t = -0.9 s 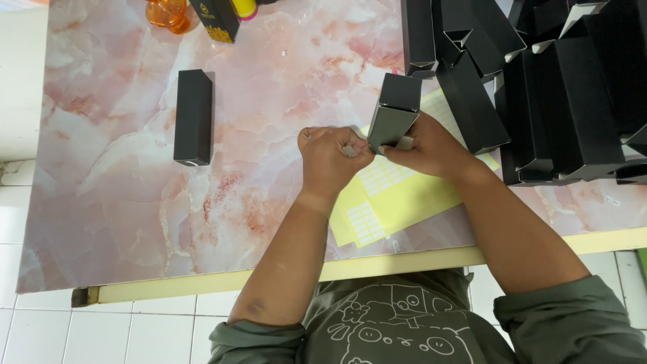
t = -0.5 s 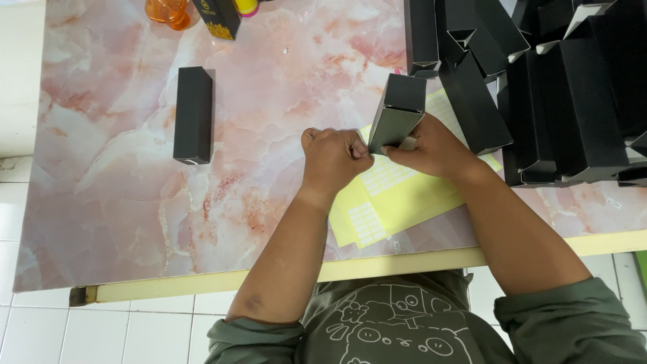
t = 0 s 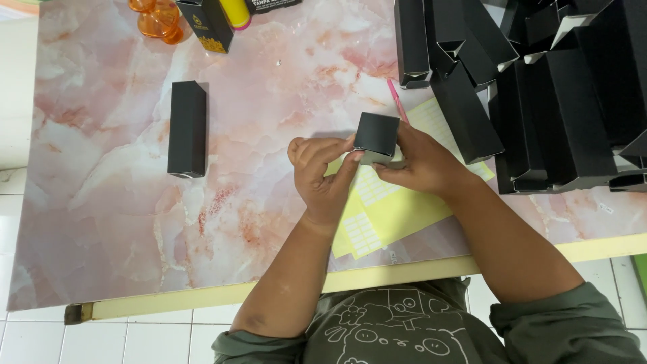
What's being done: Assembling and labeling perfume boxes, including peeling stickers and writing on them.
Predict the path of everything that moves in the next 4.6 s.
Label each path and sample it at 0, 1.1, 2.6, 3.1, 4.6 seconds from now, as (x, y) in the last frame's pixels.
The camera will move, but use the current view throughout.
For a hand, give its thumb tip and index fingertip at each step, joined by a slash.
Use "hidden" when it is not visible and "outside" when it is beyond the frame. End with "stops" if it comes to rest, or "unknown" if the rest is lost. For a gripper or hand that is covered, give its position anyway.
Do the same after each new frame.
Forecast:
black cardboard perfume box: (376, 139) (394, 120) (384, 116) (385, 116) (386, 127)
left hand: (364, 149)/(355, 138) (366, 150)/(365, 141) (378, 157)/(362, 122) (358, 150)/(357, 121) (364, 142)/(359, 144)
right hand: (368, 171)/(371, 145) (400, 136)/(401, 110) (394, 132)/(399, 102) (383, 147)/(389, 115) (384, 158)/(385, 129)

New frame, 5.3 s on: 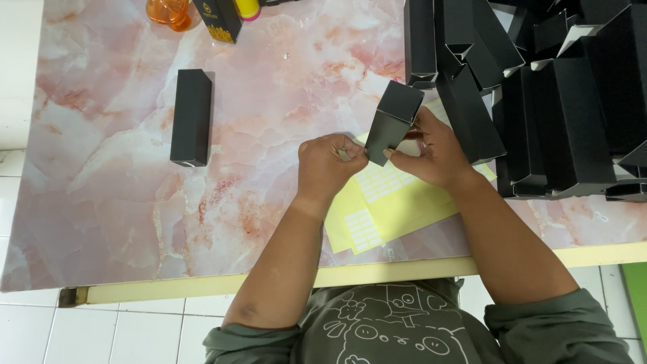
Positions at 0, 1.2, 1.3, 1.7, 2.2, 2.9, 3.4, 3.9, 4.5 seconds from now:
left hand: (370, 155)/(360, 157) (374, 148)/(368, 119) (377, 153)/(368, 118) (382, 157)/(367, 121) (387, 159)/(372, 122) (368, 152)/(366, 138) (376, 141)/(373, 133) (385, 133)/(377, 123) (374, 149)/(367, 150)
right hand: (389, 153)/(392, 123) (388, 155)/(387, 121) (391, 156)/(387, 124) (387, 164)/(384, 132) (380, 171)/(382, 136) (383, 163)/(389, 119) (382, 161)/(382, 120) (379, 166)/(375, 135) (381, 161)/(385, 124)

